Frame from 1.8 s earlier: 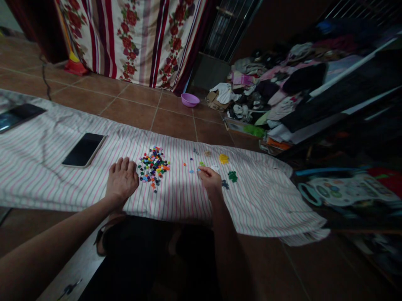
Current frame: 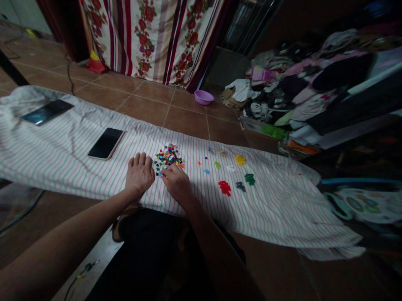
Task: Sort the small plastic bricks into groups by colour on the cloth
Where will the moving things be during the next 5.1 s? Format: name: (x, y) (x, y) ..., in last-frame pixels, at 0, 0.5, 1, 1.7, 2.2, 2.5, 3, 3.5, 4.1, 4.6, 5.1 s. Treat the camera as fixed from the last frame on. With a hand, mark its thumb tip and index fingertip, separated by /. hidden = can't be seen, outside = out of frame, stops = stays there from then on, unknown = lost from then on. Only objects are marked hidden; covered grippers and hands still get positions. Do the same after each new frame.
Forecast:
small light blue brick: (163, 176) (162, 175) (172, 169) (215, 167) (213, 168) (209, 171) (210, 172) hidden hidden hidden hidden
small light blue brick: hidden hidden hidden hidden hidden hidden hidden hidden (163, 168) (204, 162) (216, 170)
right hand: (163, 176)/(160, 175) (162, 174)/(161, 174) (172, 171)/(172, 168) (217, 168)/(215, 165) (217, 172)/(213, 167) (214, 173)/(210, 171) (216, 169)/(210, 168) (163, 170)/(161, 173) (164, 169)/(161, 169) (203, 163)/(203, 162) (220, 173)/(216, 170)

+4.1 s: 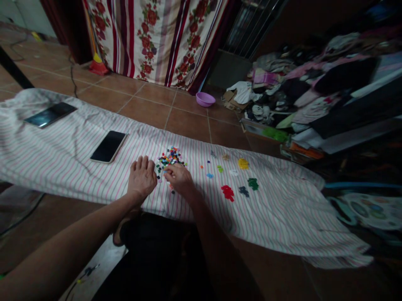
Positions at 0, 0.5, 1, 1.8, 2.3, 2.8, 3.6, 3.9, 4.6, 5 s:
small light blue brick: (165, 171) (206, 167) (218, 175) (212, 177) (212, 177) (211, 178) hidden hidden hidden hidden
right hand: (165, 173)/(163, 172) (205, 167)/(205, 167) (222, 177)/(218, 174) (216, 180)/(212, 177) (215, 180)/(212, 175) (211, 181)/(210, 174) (203, 175)/(198, 174) (178, 175)/(174, 176) (177, 169)/(166, 166) (167, 171)/(157, 169)

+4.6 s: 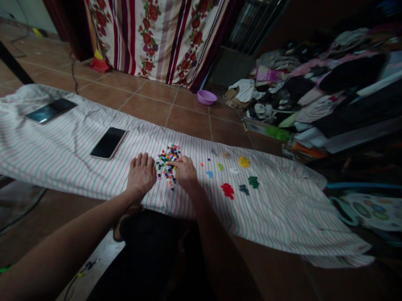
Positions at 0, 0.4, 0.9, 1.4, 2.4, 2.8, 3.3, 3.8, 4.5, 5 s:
small dark green brick: hidden hidden hidden hidden (157, 161) (158, 161) (170, 159) (210, 161) (261, 186) (257, 187)
right hand: (177, 166)/(167, 163) (167, 168)/(157, 166) (161, 166)/(158, 166) (161, 164)/(159, 163) (159, 163)/(155, 163) (160, 161)/(158, 161) (172, 162)/(172, 160) (209, 163)/(211, 162) (265, 189)/(266, 188) (262, 193)/(262, 190)

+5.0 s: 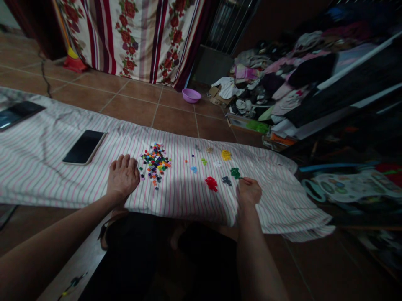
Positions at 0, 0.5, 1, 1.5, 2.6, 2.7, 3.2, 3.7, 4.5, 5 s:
small dark green brick: hidden hidden hidden hidden (145, 158) (151, 156) (170, 148) (211, 154) (241, 180) (239, 179)
right hand: (243, 182)/(243, 179) (245, 175)/(245, 174) (177, 158)/(172, 155) (141, 168)/(137, 168) (147, 162)/(146, 160) (152, 159)/(153, 158) (175, 149)/(178, 148) (213, 155)/(217, 155) (244, 178)/(246, 179) (241, 181)/(243, 179)

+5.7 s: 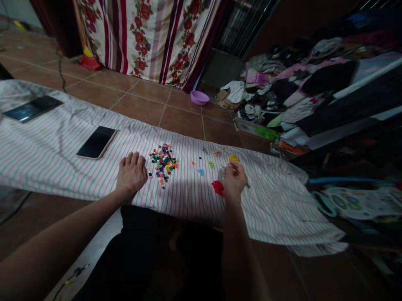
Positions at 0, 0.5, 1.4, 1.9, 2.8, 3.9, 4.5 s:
small dark green brick: hidden hidden (171, 169) (172, 169) (190, 167) (251, 188) (247, 184)
right hand: (228, 166)/(228, 163) (173, 171)/(168, 169) (172, 171)/(170, 170) (175, 173)/(169, 168) (191, 170)/(191, 170) (252, 192)/(251, 189) (249, 189)/(246, 183)

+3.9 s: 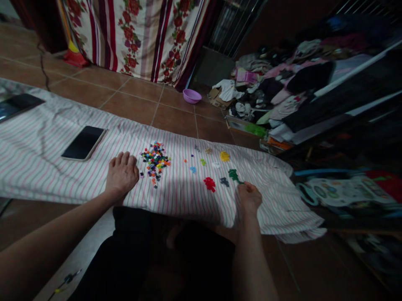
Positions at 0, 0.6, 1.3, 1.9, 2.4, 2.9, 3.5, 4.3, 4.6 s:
right hand: (242, 187)/(242, 184) (240, 184)/(237, 178) (182, 161)/(178, 158) (166, 168)/(161, 167) (163, 167)/(161, 166) (165, 166)/(162, 167) (173, 164)/(168, 164) (173, 169)/(169, 170) (172, 169)/(168, 170)

